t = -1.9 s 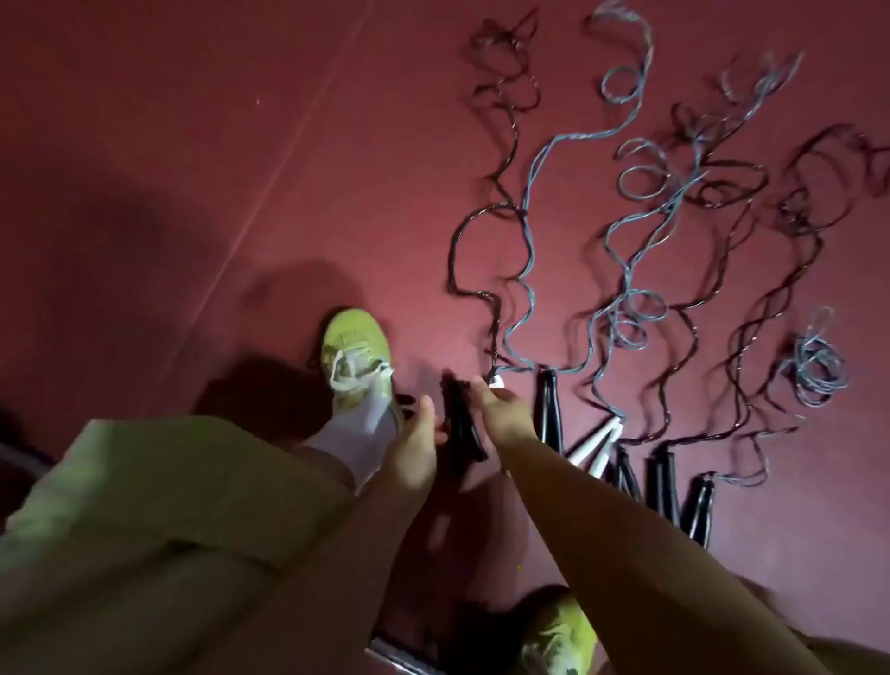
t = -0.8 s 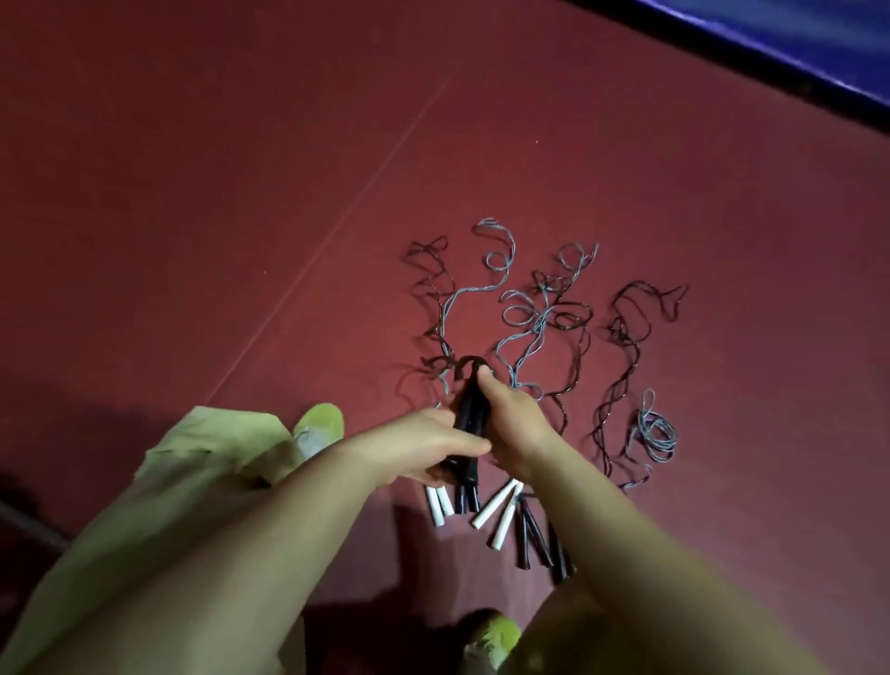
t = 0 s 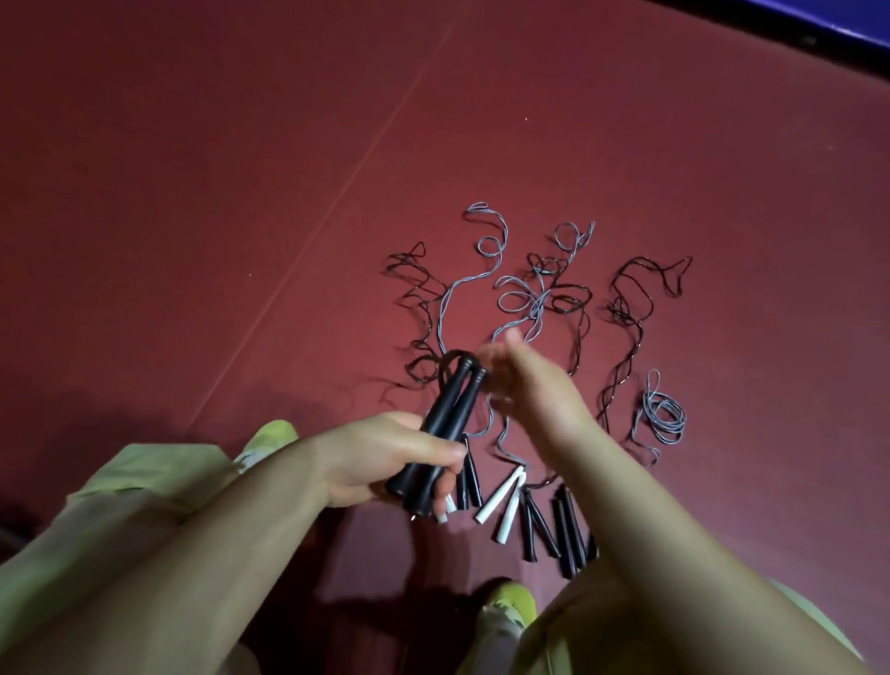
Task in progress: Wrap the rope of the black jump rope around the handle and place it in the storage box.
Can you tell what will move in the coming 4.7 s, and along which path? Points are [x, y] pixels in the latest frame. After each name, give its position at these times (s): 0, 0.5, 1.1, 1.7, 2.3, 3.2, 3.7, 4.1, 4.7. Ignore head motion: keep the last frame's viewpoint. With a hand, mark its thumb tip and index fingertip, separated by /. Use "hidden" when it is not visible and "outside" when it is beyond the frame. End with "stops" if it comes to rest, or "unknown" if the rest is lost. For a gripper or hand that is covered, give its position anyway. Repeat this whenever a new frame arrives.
black jump rope: [445, 425] [410, 404] [340, 352] [402, 431] [358, 338] [376, 346] [415, 387] [374, 352] [384, 341]
left hand: [474, 464]/[457, 471] [441, 448]/[452, 429] [398, 340]/[414, 315] [441, 496]/[453, 474] [404, 363]/[418, 354] [407, 362]/[411, 363] [439, 397]/[435, 414] [393, 333]/[398, 359] [416, 377]/[416, 391]
right hand: [496, 336]/[465, 358] [440, 317]/[450, 390] [400, 348]/[396, 396] [397, 398]/[419, 391] [422, 339]/[421, 350] [444, 377]/[440, 378] [408, 353]/[437, 358] [421, 325]/[409, 357] [437, 310]/[431, 349]

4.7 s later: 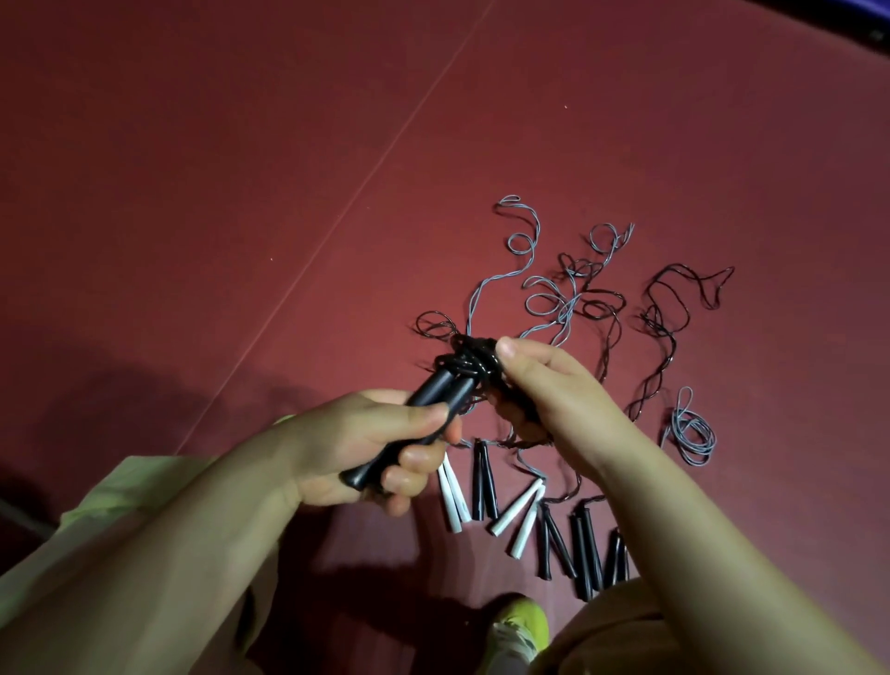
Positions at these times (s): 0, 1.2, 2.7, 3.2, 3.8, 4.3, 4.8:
black jump rope: [442, 390] [476, 500] [439, 366] [445, 390] [444, 380] [482, 377] [527, 384]
left hand: [466, 419]/[464, 433] [480, 543]/[457, 539] [420, 350]/[402, 393] [466, 431]/[425, 421] [436, 351]/[454, 430] [465, 373]/[430, 398] [521, 382]/[510, 424]
right hand: [494, 343]/[482, 383] [463, 419]/[489, 433] [440, 353]/[440, 432] [459, 357]/[473, 405] [461, 356]/[460, 386] [509, 353]/[475, 423] [548, 357]/[548, 393]

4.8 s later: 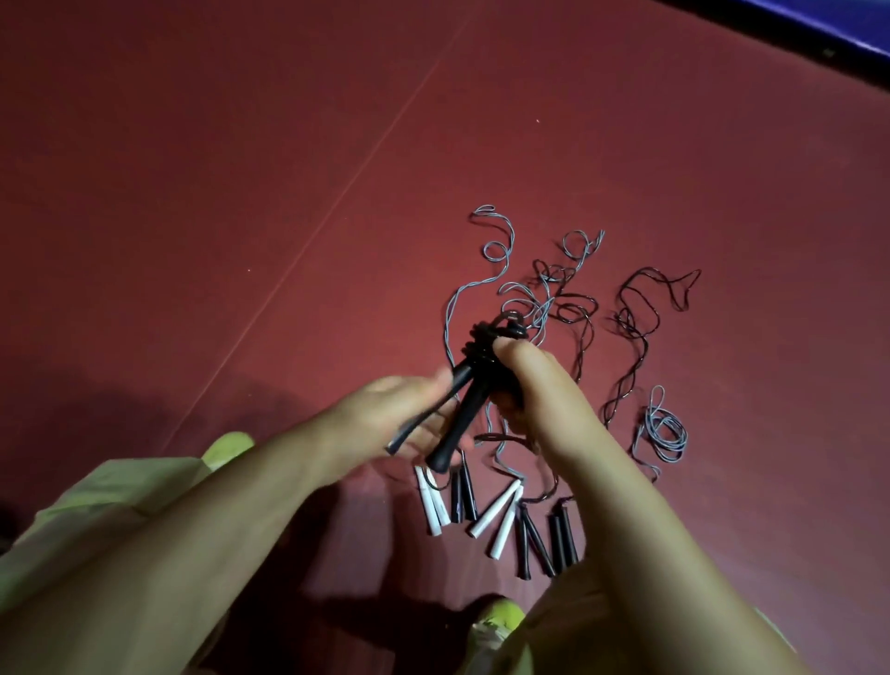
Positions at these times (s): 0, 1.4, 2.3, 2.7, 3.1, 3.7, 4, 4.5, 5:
black jump rope: [476, 373] [432, 388] [425, 368] [437, 377] [441, 367] [423, 370] [426, 376] [430, 365] [420, 361]
left hand: [468, 370]/[463, 413] [440, 399]/[420, 421] [400, 368]/[391, 404] [431, 395]/[408, 396] [405, 345]/[448, 428] [410, 369]/[382, 404] [421, 385]/[397, 390] [413, 359]/[451, 423] [403, 362]/[412, 412]
right hand: [492, 346]/[495, 381] [441, 359]/[461, 397] [436, 355]/[428, 417] [444, 348]/[446, 398] [456, 343]/[444, 387] [428, 349]/[451, 412] [429, 351]/[440, 414] [441, 343]/[423, 400] [440, 352]/[435, 412]

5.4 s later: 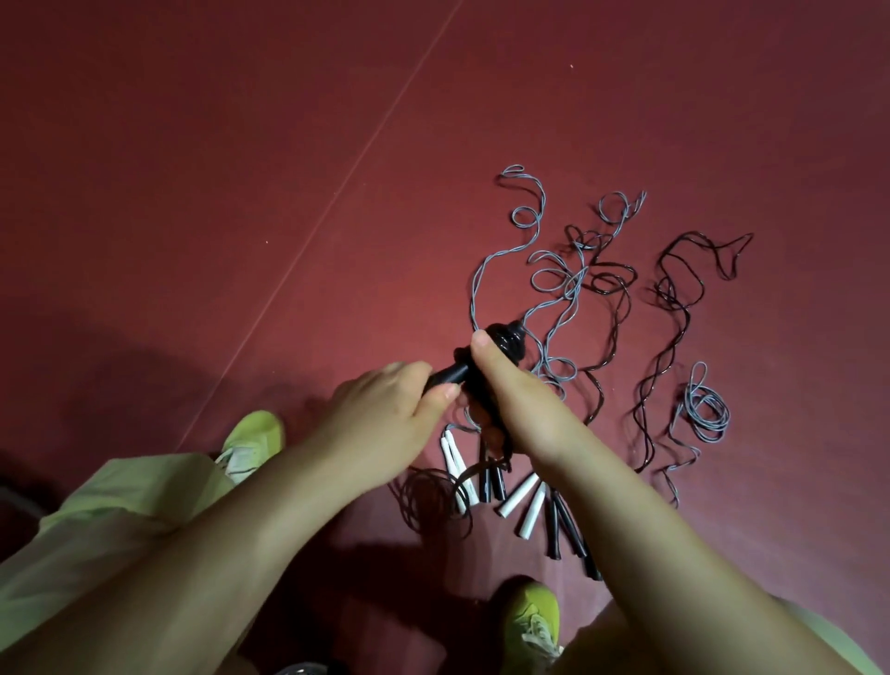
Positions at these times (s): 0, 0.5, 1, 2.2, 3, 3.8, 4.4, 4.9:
black jump rope: [466, 365] [494, 355] [468, 349] [479, 375] [472, 363] [473, 351] [465, 361] [490, 351]
left hand: [452, 373]/[429, 395] [432, 336]/[522, 440] [438, 345]/[457, 413] [455, 354]/[512, 462] [447, 358]/[426, 393] [461, 372]/[466, 410] [440, 395]/[416, 409] [479, 374]/[488, 415]
right hand: [464, 330]/[455, 404] [514, 351]/[479, 381] [483, 332]/[490, 403] [494, 354]/[453, 403] [463, 343]/[449, 415] [474, 328]/[473, 410] [465, 347]/[461, 421] [488, 340]/[486, 379]

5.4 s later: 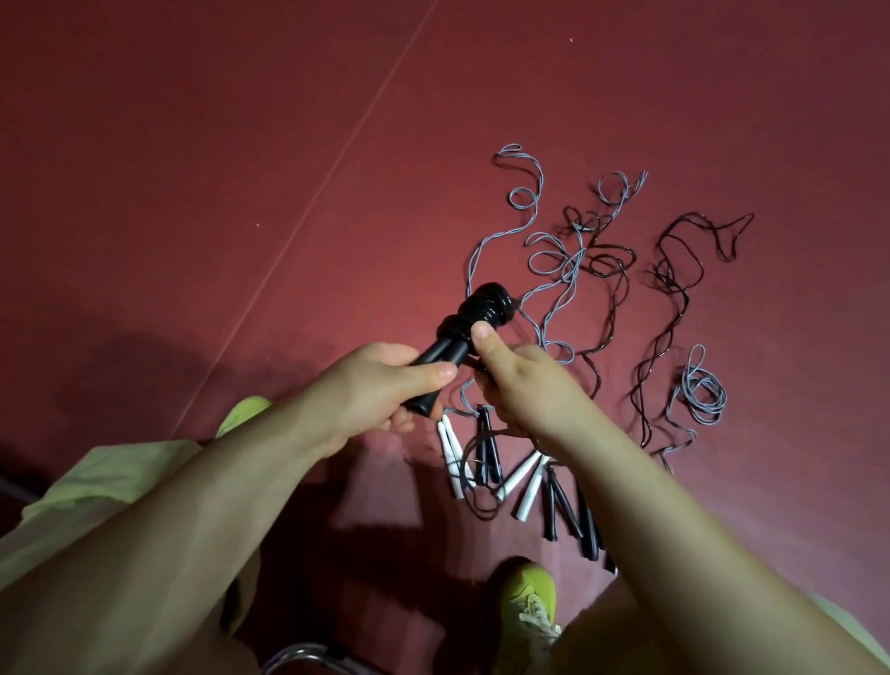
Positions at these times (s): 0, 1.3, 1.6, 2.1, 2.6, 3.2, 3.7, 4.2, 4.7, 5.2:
black jump rope: [459, 331] [463, 325] [470, 334] [484, 317] [463, 336] [480, 331] [482, 317] [466, 318] [481, 326] [476, 322]
left hand: [453, 366]/[454, 381] [443, 338]/[446, 383] [448, 365]/[416, 382] [446, 322]/[513, 407] [437, 335]/[450, 403] [457, 373]/[425, 380] [449, 326]/[484, 392] [435, 329]/[458, 379] [452, 367]/[437, 362] [450, 329]/[477, 396]
right hand: [470, 319]/[494, 392] [475, 320]/[464, 388] [463, 320]/[454, 382] [498, 320]/[454, 355] [472, 325]/[478, 407] [456, 337]/[455, 377] [477, 328]/[474, 369] [468, 323]/[487, 395] [463, 333]/[463, 377] [477, 325]/[464, 372]

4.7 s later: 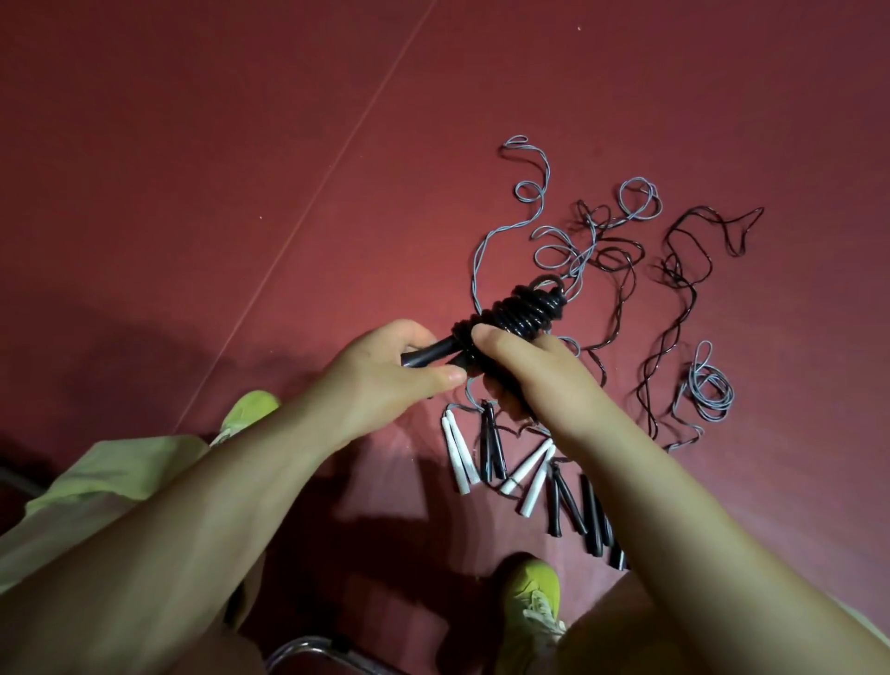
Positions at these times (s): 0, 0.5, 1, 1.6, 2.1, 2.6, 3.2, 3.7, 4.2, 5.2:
black jump rope: [489, 323] [486, 319] [476, 321] [490, 324] [487, 326] [487, 336] [483, 334] [484, 331] [471, 348] [482, 334]
left hand: [460, 364]/[444, 358] [460, 326]/[487, 395] [449, 331]/[461, 390] [468, 365]/[454, 383] [465, 330]/[488, 406] [463, 344]/[467, 404] [471, 386]/[420, 377] [458, 334]/[484, 407] [448, 344]/[450, 402] [446, 324]/[467, 404]
right hand: [472, 330]/[471, 374] [487, 322]/[472, 370] [466, 324]/[493, 402] [471, 328]/[483, 378] [485, 328]/[500, 399] [477, 332]/[506, 406] [460, 333]/[501, 376] [478, 324]/[498, 379] [468, 342]/[512, 419] [479, 318]/[490, 363]

